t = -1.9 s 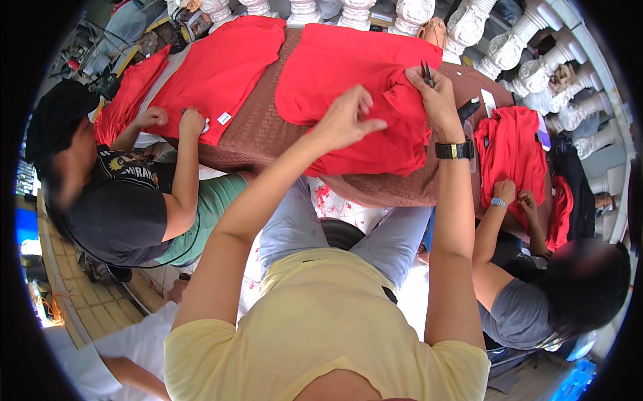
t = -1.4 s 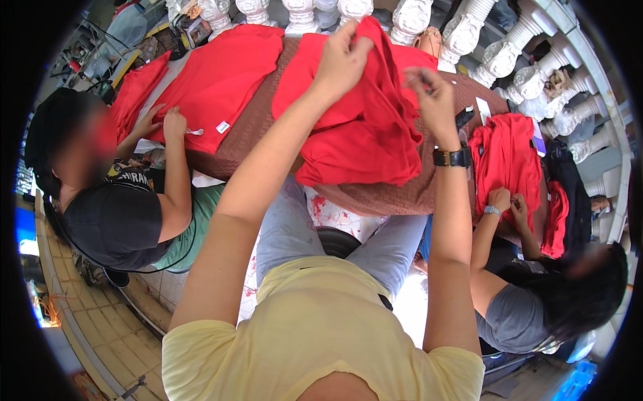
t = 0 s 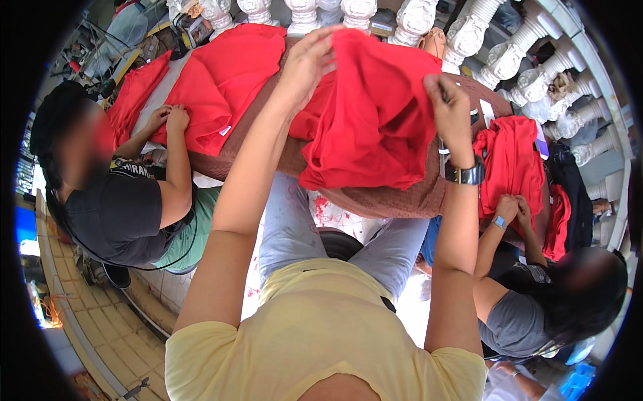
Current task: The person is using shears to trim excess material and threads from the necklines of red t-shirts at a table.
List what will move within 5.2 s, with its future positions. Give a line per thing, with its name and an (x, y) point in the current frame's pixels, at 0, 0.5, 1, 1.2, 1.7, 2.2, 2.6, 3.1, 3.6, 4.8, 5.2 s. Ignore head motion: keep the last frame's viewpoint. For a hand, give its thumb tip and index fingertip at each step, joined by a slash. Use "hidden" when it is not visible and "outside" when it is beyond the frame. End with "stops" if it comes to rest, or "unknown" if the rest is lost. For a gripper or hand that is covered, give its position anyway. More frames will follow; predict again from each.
red t-shirt: (372, 115) (353, 134) (355, 131) (357, 131) (355, 132) (356, 131) (355, 130) (356, 131) (358, 132) stops
small black thread snips: (443, 94) (416, 136) (378, 161) (378, 156) (382, 153) (376, 149) (392, 146) (399, 153) (372, 156) hidden hidden
left hand: (335, 43)/(336, 28) (347, 155)/(340, 114) (344, 156)/(343, 146) (355, 152)/(354, 136) (334, 131)/(335, 133) (349, 131)/(350, 126) (361, 146)/(352, 136) (360, 138)/(360, 135) (350, 144)/(352, 148) (342, 152)/(341, 155) (341, 152)/(341, 155)
right hand: (427, 80)/(426, 78) (401, 132)/(406, 121) (368, 160)/(368, 147) (375, 155)/(374, 141) (374, 150)/(371, 137) (376, 148)/(372, 136) (377, 138)/(377, 137) (382, 146)/(384, 144) (374, 159)/(371, 150) (360, 171)/(361, 159) (360, 170)/(361, 160)

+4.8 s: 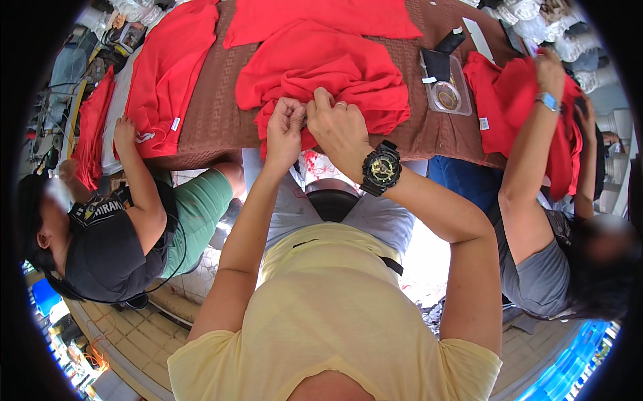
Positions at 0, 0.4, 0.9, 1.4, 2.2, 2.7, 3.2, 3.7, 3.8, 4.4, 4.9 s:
red t-shirt: (321, 80) (322, 81) (315, 80) (310, 80) stops
small black thread snips: hidden hidden (345, 104) (318, 130) (339, 109) (364, 96) (360, 106) (363, 103) (364, 99) (357, 99) (357, 113)
left hand: (302, 107)/(303, 110) (302, 108)/(303, 111) (298, 112)/(302, 114) (306, 121)/(306, 123) (318, 111)/(306, 104) (317, 146)/(304, 139) (326, 109)/(322, 108) (301, 112)/(297, 107) (320, 117)/(305, 105) (321, 112)/(314, 100) (301, 114)/(307, 117)
right hand: (330, 123)/(327, 110) (329, 122)/(327, 111) (331, 110)/(333, 104) (320, 115)/(320, 144) (332, 110)/(324, 95) (343, 91)/(345, 97) (340, 103)/(347, 114) (335, 101)/(341, 101) (333, 97)/(339, 96) (333, 94)/(339, 101) (331, 108)/(338, 112)

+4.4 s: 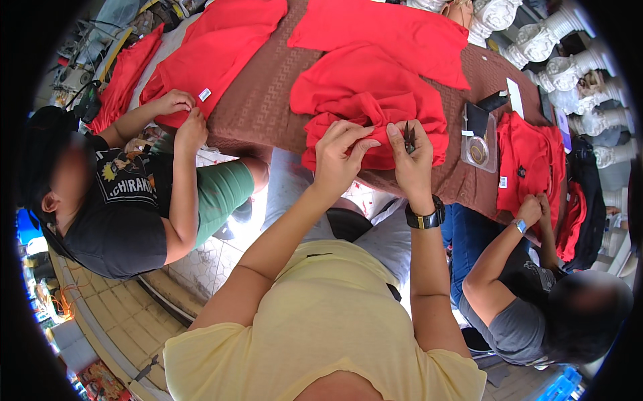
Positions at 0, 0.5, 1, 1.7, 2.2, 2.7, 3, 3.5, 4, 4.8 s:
small black thread snips: (409, 138) (406, 151) (417, 164) (365, 168) (373, 171) (396, 160) (397, 163) (381, 166) (364, 169) (391, 176)
left hand: (373, 141)/(370, 128) (355, 137)/(359, 141) (348, 142)/(351, 147) (357, 155)/(354, 156) (353, 153)/(351, 152) (368, 160)/(360, 139) (362, 149)/(362, 143) (356, 152)/(358, 149) (359, 162)/(356, 161) (357, 158)/(356, 158)
right hand: (390, 128)/(392, 135) (385, 140)/(389, 145) (392, 147)/(398, 147) (371, 152)/(360, 182) (373, 156)/(371, 181) (379, 148)/(381, 141) (380, 148)/(383, 144) (376, 165)/(375, 179) (371, 156)/(366, 185) (370, 164)/(376, 159)

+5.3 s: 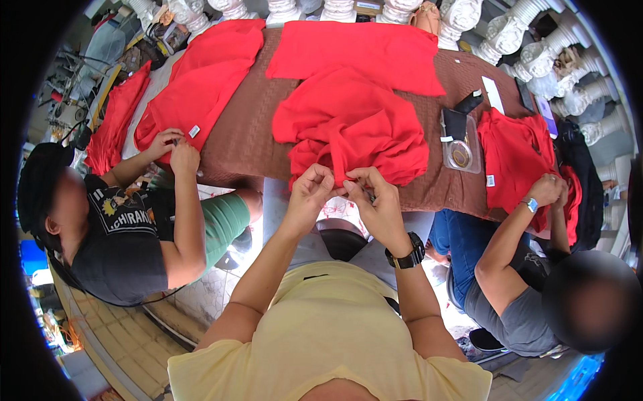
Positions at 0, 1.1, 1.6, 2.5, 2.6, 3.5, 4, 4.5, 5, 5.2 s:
small black thread snips: (369, 192) (360, 183) (373, 181) (393, 177) (394, 175) (419, 185) (421, 189) (384, 203) (390, 204) (397, 212)
left hand: (329, 175)/(330, 179) (345, 155)/(347, 158) (355, 164)/(354, 166) (333, 201)/(326, 185) (341, 147)/(328, 129) (380, 162)/(380, 155) (372, 169)/(371, 171) (373, 178)/(372, 182) (363, 196)/(361, 197) (328, 230)/(325, 223)
right hand: (348, 187)/(351, 178) (366, 172)/(358, 190) (365, 166)/(360, 192) (373, 161)/(385, 153) (377, 159)/(386, 150) (401, 178)/(402, 188) (402, 179)/(400, 180) (395, 187)/(371, 206) (399, 185)/(387, 207) (405, 192)/(392, 217)

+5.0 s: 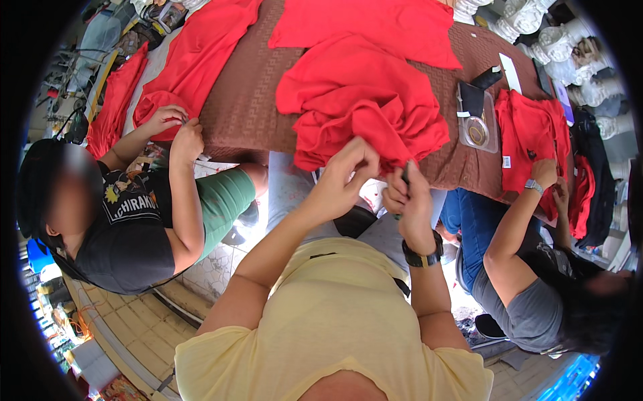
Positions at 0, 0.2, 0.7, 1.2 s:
small black thread snips: (404, 182) (412, 192) (426, 189) (426, 206)
left hand: (374, 172)/(373, 173) (337, 208)/(333, 201) (405, 189)/(393, 174) (388, 180)/(383, 180)
right hand: (414, 161)/(400, 185) (421, 170)/(406, 197) (406, 181)/(408, 172) (413, 190)/(405, 200)

